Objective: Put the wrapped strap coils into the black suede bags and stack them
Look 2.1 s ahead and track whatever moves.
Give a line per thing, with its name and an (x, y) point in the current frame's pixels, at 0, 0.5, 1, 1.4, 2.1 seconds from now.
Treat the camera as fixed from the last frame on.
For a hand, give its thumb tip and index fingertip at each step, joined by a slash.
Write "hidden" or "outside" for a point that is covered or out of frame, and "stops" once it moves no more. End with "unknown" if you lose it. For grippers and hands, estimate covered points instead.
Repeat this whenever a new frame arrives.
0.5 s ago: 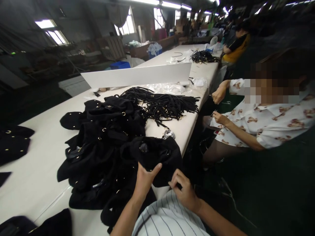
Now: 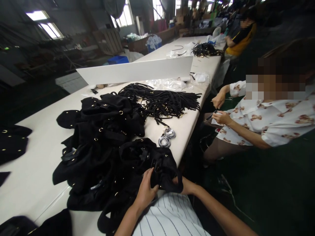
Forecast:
left hand: (155, 186)/(154, 169) (156, 172)/(152, 162) (150, 177)/(153, 167) (155, 171)/(154, 160) (148, 179)/(151, 167)
right hand: (173, 186)/(176, 187) (162, 167)/(161, 163) (172, 154)/(172, 154) (165, 166)/(166, 165) (169, 147)/(164, 145)

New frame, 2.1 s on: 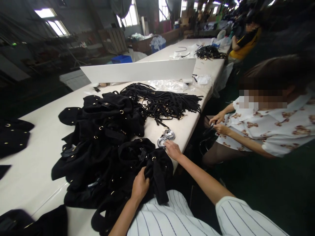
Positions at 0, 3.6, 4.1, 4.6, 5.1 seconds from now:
black suede bag with gold ring: (157, 172) hidden (161, 166) (160, 169) (159, 172)

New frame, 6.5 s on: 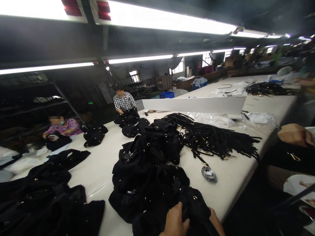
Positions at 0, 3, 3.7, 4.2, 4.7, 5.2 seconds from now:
black suede bag with gold ring: (194, 208) (163, 196) (160, 199) stops
left hand: (187, 222)/(184, 204) (146, 203)/(153, 192) (145, 199)/(153, 189) (145, 199)/(153, 189) (147, 196)/(156, 185) (145, 202)/(153, 189)

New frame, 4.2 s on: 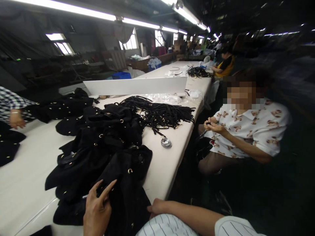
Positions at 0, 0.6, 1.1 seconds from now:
right hand: (149, 209)/(153, 213) (148, 173)/(149, 177) (138, 199)/(143, 181)

